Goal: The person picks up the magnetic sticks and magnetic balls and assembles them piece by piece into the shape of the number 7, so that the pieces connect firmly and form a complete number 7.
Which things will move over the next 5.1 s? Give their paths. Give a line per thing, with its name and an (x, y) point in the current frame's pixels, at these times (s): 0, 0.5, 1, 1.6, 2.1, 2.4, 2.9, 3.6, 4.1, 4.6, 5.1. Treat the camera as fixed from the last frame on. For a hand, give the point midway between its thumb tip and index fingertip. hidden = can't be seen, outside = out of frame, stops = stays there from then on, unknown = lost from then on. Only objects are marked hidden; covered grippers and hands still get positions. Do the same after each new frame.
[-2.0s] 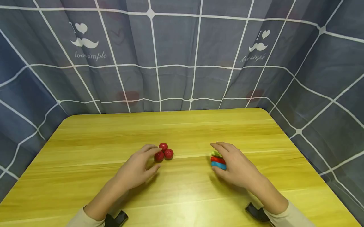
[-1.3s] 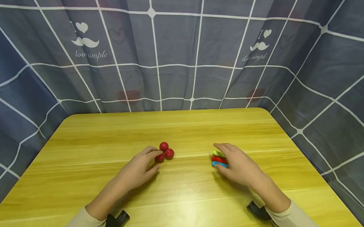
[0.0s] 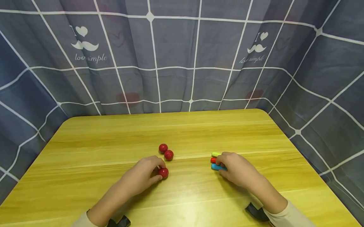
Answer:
red magnetic ball: (163, 173) (163, 175) (163, 176) (164, 177) (165, 179) (166, 181) stops
blue magnetic stick: (217, 167) (217, 169) (218, 174) (211, 172) (204, 173) (197, 176) (188, 179) (180, 180) (177, 181) (175, 181) (178, 180)
left hand: (162, 176) (162, 178) (162, 181) (163, 181) (165, 182) (164, 184) stops
right hand: (217, 171) (215, 174) (217, 179) (209, 176) (203, 177) (196, 180) (187, 183) (178, 183) (178, 184) (173, 176) (164, 159)

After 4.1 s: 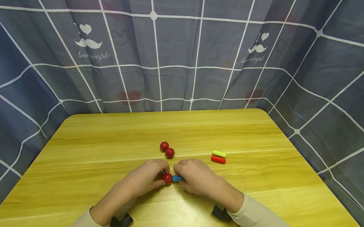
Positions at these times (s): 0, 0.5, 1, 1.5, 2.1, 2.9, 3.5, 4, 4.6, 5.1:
red magnetic ball: (170, 153) (170, 153) (169, 154) (174, 153) (180, 157) (190, 162) (193, 169) (190, 173) stops
right hand: (179, 181) (174, 173) (166, 156) (171, 159) (177, 160) (187, 165) (189, 172) (187, 175) (196, 167) (214, 163)

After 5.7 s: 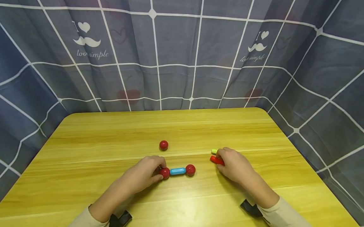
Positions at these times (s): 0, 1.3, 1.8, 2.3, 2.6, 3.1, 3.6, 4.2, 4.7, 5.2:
red magnetic stick: (217, 160) (211, 170) (206, 174) (200, 184) (195, 191) (190, 190) (188, 186) stops
right hand: (218, 164) (211, 174) (207, 178) unknown

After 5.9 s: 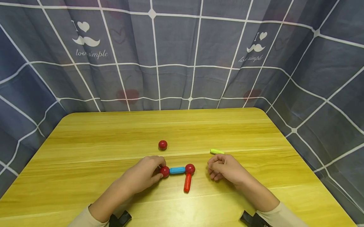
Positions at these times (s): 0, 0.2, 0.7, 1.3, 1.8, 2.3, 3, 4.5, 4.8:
yellow-green magnetic stick: (217, 151) (217, 151) (216, 152) (217, 151) (217, 152) (217, 153) (215, 156) (210, 167) (210, 170)
right hand: (208, 168) (211, 163) (217, 152) (215, 154) (215, 154) (215, 155) (214, 159) (210, 171) (209, 174)

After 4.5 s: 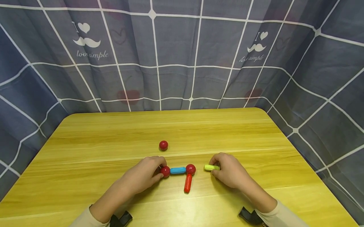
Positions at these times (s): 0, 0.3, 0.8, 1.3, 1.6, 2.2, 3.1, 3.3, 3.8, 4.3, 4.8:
yellow-green magnetic stick: (211, 168) (210, 171) (209, 175) (207, 179) (206, 182) (204, 188) (200, 194) (199, 194) (197, 202) (193, 204) (188, 201)
right hand: (211, 171) (210, 174) (208, 179) (206, 183) (205, 186) (204, 191) (200, 197) (198, 198) (196, 205) (193, 210) (191, 208)

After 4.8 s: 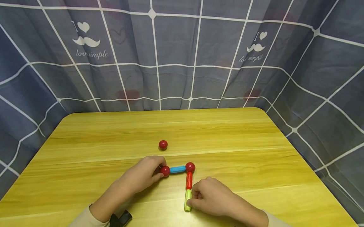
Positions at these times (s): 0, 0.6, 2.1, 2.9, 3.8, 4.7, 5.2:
red magnetic ball: (163, 145) (163, 145) (163, 145) (161, 152) (153, 172) (168, 192) (175, 198)
yellow-green magnetic stick: (188, 200) (187, 200) (185, 199) (188, 203) (186, 199) (184, 195) (184, 193)
left hand: (164, 175) (165, 174) (163, 144) (161, 155) (153, 175) (166, 196) (173, 203)
right hand: (191, 208) (189, 209) (188, 201) (183, 207) (181, 203) (181, 197) (182, 194)

